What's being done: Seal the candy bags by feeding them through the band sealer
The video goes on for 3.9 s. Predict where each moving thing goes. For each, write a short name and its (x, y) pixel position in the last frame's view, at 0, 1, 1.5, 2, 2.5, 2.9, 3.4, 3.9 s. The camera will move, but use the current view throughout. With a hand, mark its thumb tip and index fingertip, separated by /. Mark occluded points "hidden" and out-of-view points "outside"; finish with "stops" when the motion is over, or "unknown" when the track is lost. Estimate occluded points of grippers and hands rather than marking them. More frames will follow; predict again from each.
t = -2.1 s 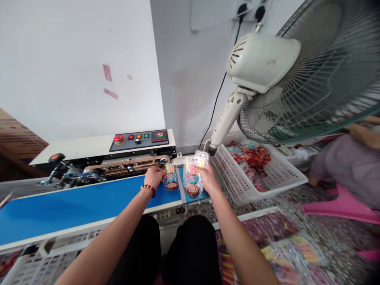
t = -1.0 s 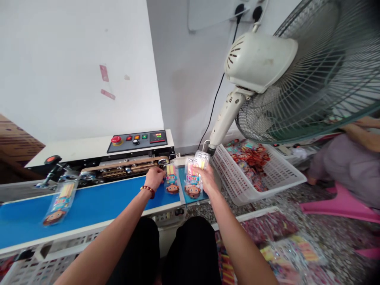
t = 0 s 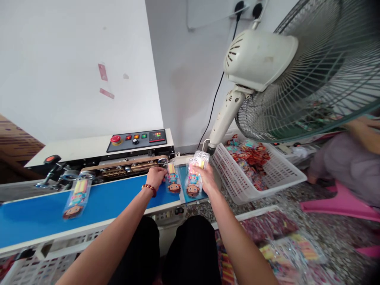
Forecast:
stack of candy bags: (195, 174) (195, 174) (187, 173) (192, 176) (187, 175) (196, 168) (194, 172) (186, 175)
cartoon candy bag: (173, 178) (80, 197) (80, 197) hidden hidden hidden hidden hidden
cartoon candy bag: hidden (171, 178) (127, 188) (127, 188) (127, 188) hidden hidden hidden
cartoon candy bag: hidden hidden hidden (170, 178) (129, 187) (129, 187) (129, 187) hidden
cartoon candy bag: hidden hidden hidden hidden hidden (185, 179) (174, 176) (131, 188)
left hand: (167, 171)/(167, 175) (166, 171)/(165, 175) (178, 173)/(178, 175) (167, 173)/(165, 178) (175, 173)/(176, 174) (181, 170)/(179, 172) (170, 171)/(169, 173) (170, 175)/(169, 175)
right hand: (193, 167)/(197, 162) (194, 168)/(194, 163) (184, 168)/(187, 163) (190, 168)/(192, 164) (185, 168)/(187, 162) (189, 169)/(192, 162) (195, 168)/(197, 162) (185, 168)/(187, 163)

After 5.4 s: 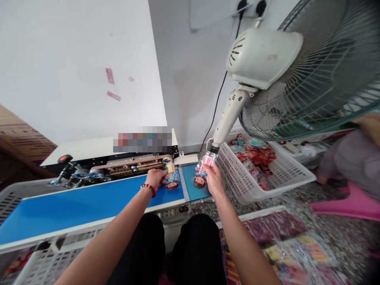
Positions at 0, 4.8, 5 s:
right hand: (201, 164)/(203, 162) outside outside

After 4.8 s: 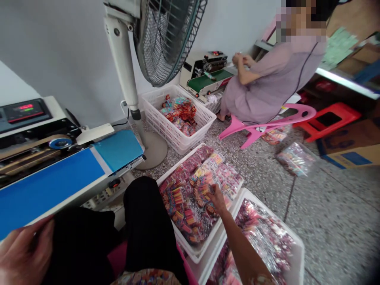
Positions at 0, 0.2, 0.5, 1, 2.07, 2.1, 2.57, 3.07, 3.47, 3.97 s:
stack of candy bags: (205, 190) (205, 187) (187, 183) (126, 163) (114, 143) (113, 143) (125, 138) (119, 139) (123, 141) (114, 144)
cartoon candy bag: hidden hidden hidden hidden hidden hidden (98, 148) (93, 151) (96, 152) (58, 172)
right hand: (208, 193)/(210, 188) (210, 190)/(213, 186) (192, 182)/(195, 173) (133, 153)/(132, 141) (112, 137)/(119, 129) (112, 136)/(119, 128) (116, 136)/(124, 127) (110, 136)/(117, 128) (114, 136)/(122, 130) (102, 141)/(111, 133)

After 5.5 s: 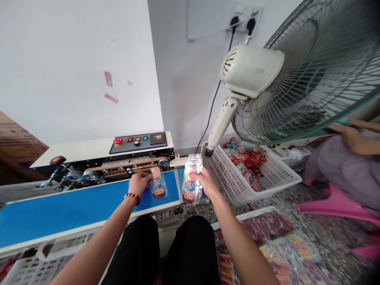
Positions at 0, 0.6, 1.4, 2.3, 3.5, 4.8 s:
stack of candy bags: (192, 179) (192, 178) (201, 176) (194, 177) stops
cartoon candy bag: (157, 182) (97, 195) (97, 195) hidden hidden hidden
cartoon candy bag: hidden (182, 179) (186, 173) hidden (28, 206) hidden
cartoon candy bag: hidden hidden hidden hidden (182, 179) (64, 202)
left hand: (152, 175)/(149, 176) (179, 171)/(181, 172) (182, 161)/(181, 165) unknown
right hand: (189, 174)/(191, 168) (190, 173)/(192, 167) (198, 171)/(201, 166) (191, 171)/(194, 166) (192, 171)/(194, 168) (190, 171)/(193, 169)

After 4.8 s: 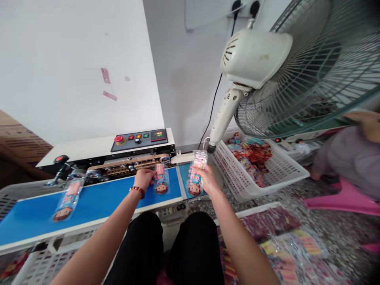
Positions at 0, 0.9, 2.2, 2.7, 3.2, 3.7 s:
stack of candy bags: (197, 173) (197, 171) (201, 172) (188, 171) (203, 166) (194, 170)
cartoon candy bag: (161, 179) (75, 199) hidden hidden hidden hidden
cartoon candy bag: hidden hidden hidden hidden (184, 174) (157, 179)
left hand: (157, 171)/(155, 175) (174, 171)/(175, 173) unknown
right hand: (191, 167)/(194, 166) (191, 167)/(195, 165) (197, 166)/(200, 165) (185, 168)/(186, 164) (198, 163)/(200, 163) (190, 166)/(190, 166)

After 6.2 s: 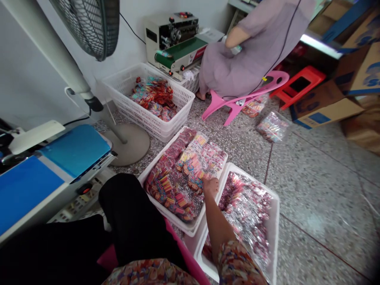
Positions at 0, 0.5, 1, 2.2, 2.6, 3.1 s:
stack of candy bags: (205, 179) (198, 179) (187, 178) (50, 142) (52, 145) (62, 147)

